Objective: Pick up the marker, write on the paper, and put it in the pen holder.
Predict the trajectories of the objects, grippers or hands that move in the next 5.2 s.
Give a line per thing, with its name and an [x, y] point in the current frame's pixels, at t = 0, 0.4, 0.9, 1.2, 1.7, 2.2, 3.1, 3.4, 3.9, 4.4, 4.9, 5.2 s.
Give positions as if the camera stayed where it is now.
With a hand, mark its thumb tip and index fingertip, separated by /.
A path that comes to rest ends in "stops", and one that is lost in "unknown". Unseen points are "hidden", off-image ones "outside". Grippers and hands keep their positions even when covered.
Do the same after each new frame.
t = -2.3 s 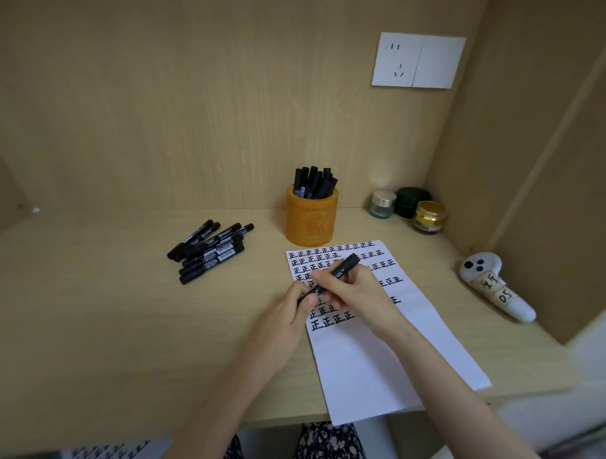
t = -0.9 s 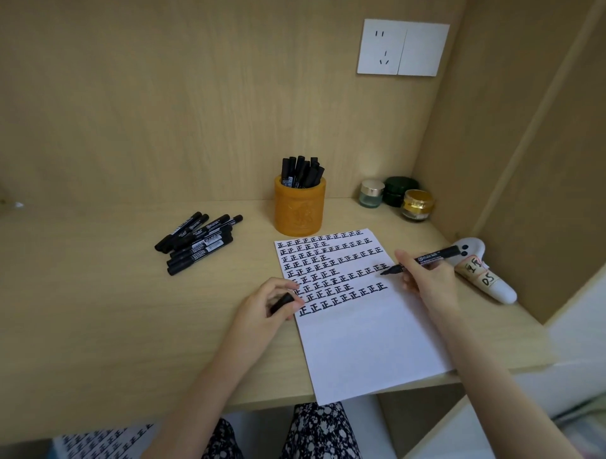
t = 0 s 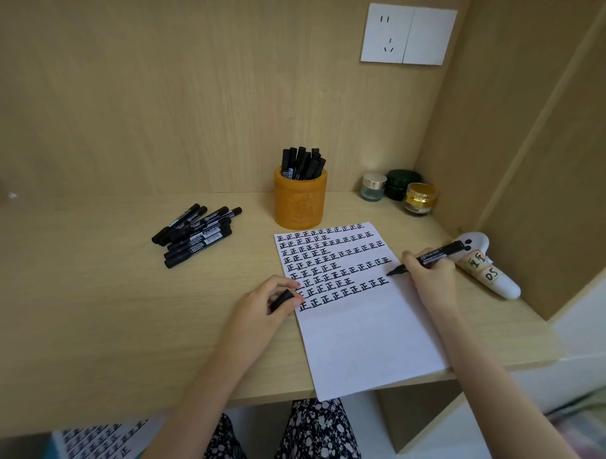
black marker: [427, 258] [429, 258] [428, 259] [431, 259] [430, 260] [429, 259] [429, 260] [430, 260] [435, 260] [433, 248] [344, 254] [319, 266]
black marker cap: [280, 301] [280, 301] [281, 300] [280, 300] [280, 301] [280, 301] [281, 301] [280, 300] [282, 301] [277, 291] [282, 284] hidden
left hand: [302, 300]/[303, 285] [302, 301]/[301, 285] [301, 300]/[302, 286] [302, 300]/[301, 287] [302, 300]/[303, 285] [302, 300]/[302, 285] [302, 300]/[302, 285] [302, 300]/[302, 286] [303, 300]/[301, 285] [298, 295]/[300, 275] [299, 291]/[288, 277] [299, 291]/[290, 278]
right hand: [405, 253]/[415, 268] [408, 253]/[412, 268] [408, 256]/[416, 269] [410, 260]/[415, 267] [410, 258]/[416, 268] [408, 257]/[415, 268] [407, 260]/[416, 270] [410, 260]/[416, 268] [415, 259]/[424, 269] [404, 234]/[411, 244] [324, 239]/[333, 262] [304, 251]/[318, 274]

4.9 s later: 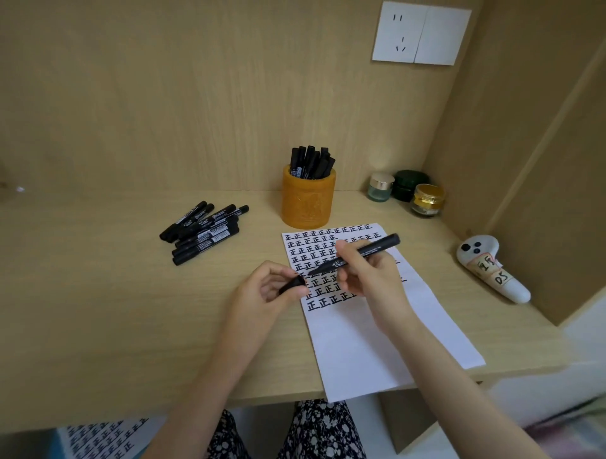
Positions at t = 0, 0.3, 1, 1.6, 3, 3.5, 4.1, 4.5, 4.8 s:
black marker: [355, 256] [331, 266] [309, 264] [287, 261] [322, 160] stops
black marker: hidden hidden hidden hidden [214, 248] [245, 221] [300, 244] [320, 252] [327, 256]
left hand: [308, 291]/[297, 277] [309, 291]/[300, 278] [293, 287]/[288, 272] [277, 259]/[276, 257] [205, 258]/[202, 248] [228, 237]/[235, 229] [291, 256]/[296, 271] [307, 269]/[314, 285] [313, 271]/[320, 286]
right hand: [335, 240]/[344, 263] [314, 251]/[329, 274] [290, 255]/[303, 277] [279, 270]/[277, 253] [303, 159]/[305, 142] [295, 178]/[303, 166] [290, 232]/[297, 246] [307, 245]/[313, 258] [315, 245]/[321, 265]

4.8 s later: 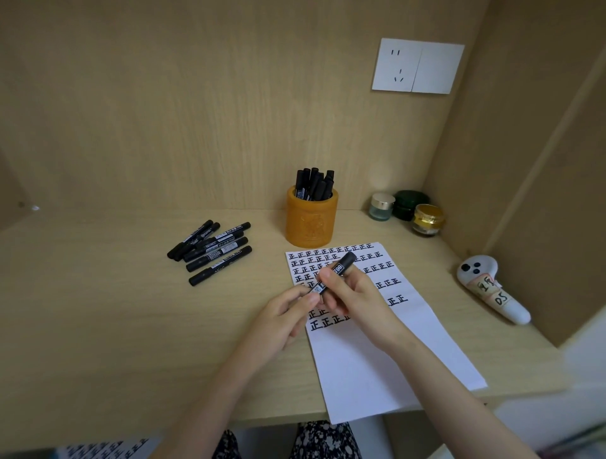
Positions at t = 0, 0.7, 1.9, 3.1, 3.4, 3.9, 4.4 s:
black marker: [329, 277] [432, 272] [446, 280] stops
left hand: [316, 292]/[323, 307] [312, 311]/[318, 295] [313, 323]/[316, 308] stops
right hand: [318, 267]/[324, 287] [422, 257]/[407, 267] [421, 275]/[427, 289] [428, 279]/[435, 287] stops

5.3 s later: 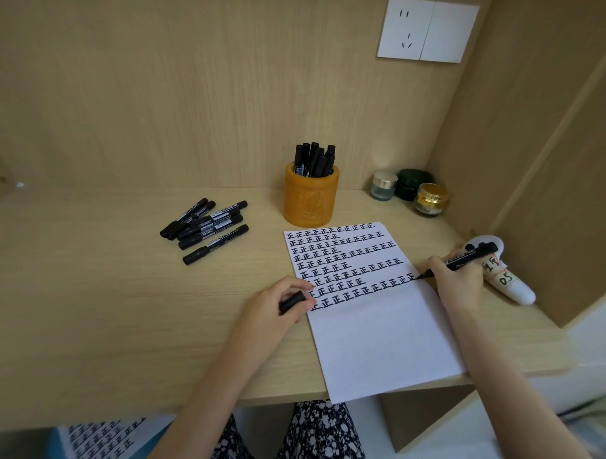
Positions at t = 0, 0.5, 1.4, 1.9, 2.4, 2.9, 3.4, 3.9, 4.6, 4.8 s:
black marker: [456, 261] [451, 250] [328, 271] [321, 269] [296, 263] [303, 194] [316, 140] [308, 148] [301, 158] [301, 155]
black marker: [216, 244] [216, 244] [216, 244] [216, 244] [216, 244] [216, 244] [216, 244] [219, 240] [235, 227] [247, 223]
left hand: [313, 304]/[316, 289] [311, 297]/[309, 285] [312, 295]/[297, 284] [305, 288]/[297, 283] [288, 261]/[285, 259] [259, 229]/[259, 228] [223, 252]/[215, 233] [213, 258]/[211, 243] [221, 244]/[226, 231] [235, 244]/[241, 230]
right hand: [435, 258]/[440, 264] [420, 229]/[427, 247] [309, 258]/[326, 279] [302, 257]/[319, 277] [295, 263]/[294, 252] [300, 193]/[302, 151] [316, 135]/[329, 105] [309, 138]/[314, 118] [303, 160]/[304, 141] [300, 160]/[306, 142]

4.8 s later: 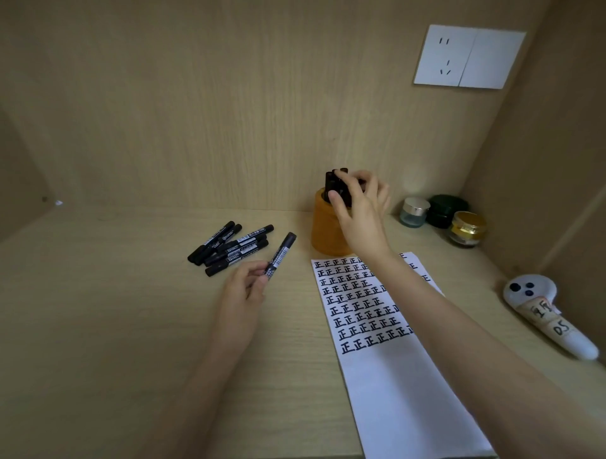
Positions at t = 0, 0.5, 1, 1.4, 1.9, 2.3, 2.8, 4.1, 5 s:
black marker: [278, 257] [323, 283] [339, 308] [355, 318] [403, 325] [410, 353] [400, 352] stops
black marker cap: hidden hidden hidden hidden [295, 356] [310, 380] stops
left hand: [263, 275]/[270, 261] [302, 295]/[313, 300] [327, 312]/[325, 328] [334, 327]/[338, 345] [334, 356]/[333, 343] [350, 385]/[351, 371] [346, 383]/[351, 375] stops
right hand: [333, 191]/[339, 171] [318, 259]/[312, 275] [323, 288]/[329, 303] [333, 301]/[335, 322] [392, 295]/[402, 315] [364, 315]/[382, 348] [364, 326]/[368, 349] [366, 339]/[371, 355] [362, 334]/[369, 357]

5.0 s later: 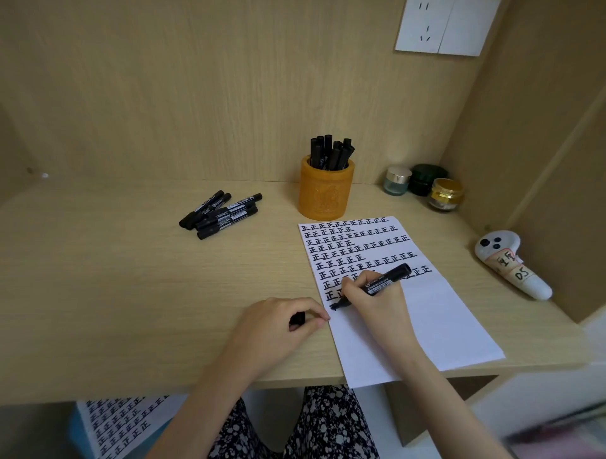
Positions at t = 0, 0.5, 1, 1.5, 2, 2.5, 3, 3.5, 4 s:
black marker: [372, 287] [373, 287] [379, 286] [388, 282] [371, 266] [348, 267] [339, 257] [322, 246] [344, 173]
black marker cap: [297, 319] [297, 319] [297, 319] [297, 314] [299, 293] hidden hidden hidden hidden
left hand: [327, 320]/[332, 316] [328, 321]/[331, 316] [328, 320]/[333, 317] [328, 318]/[331, 308] [315, 303]/[305, 282] [321, 297]/[313, 280] [315, 282]/[310, 268] [303, 246]/[302, 237] [317, 185]/[315, 178]
right hand: [344, 282]/[350, 300] [344, 284]/[350, 301] [352, 285]/[362, 299] [357, 264]/[369, 289] [347, 246]/[366, 274] [330, 250]/[347, 272] [318, 244]/[340, 264] [321, 239]/[324, 223] [339, 165]/[355, 127]

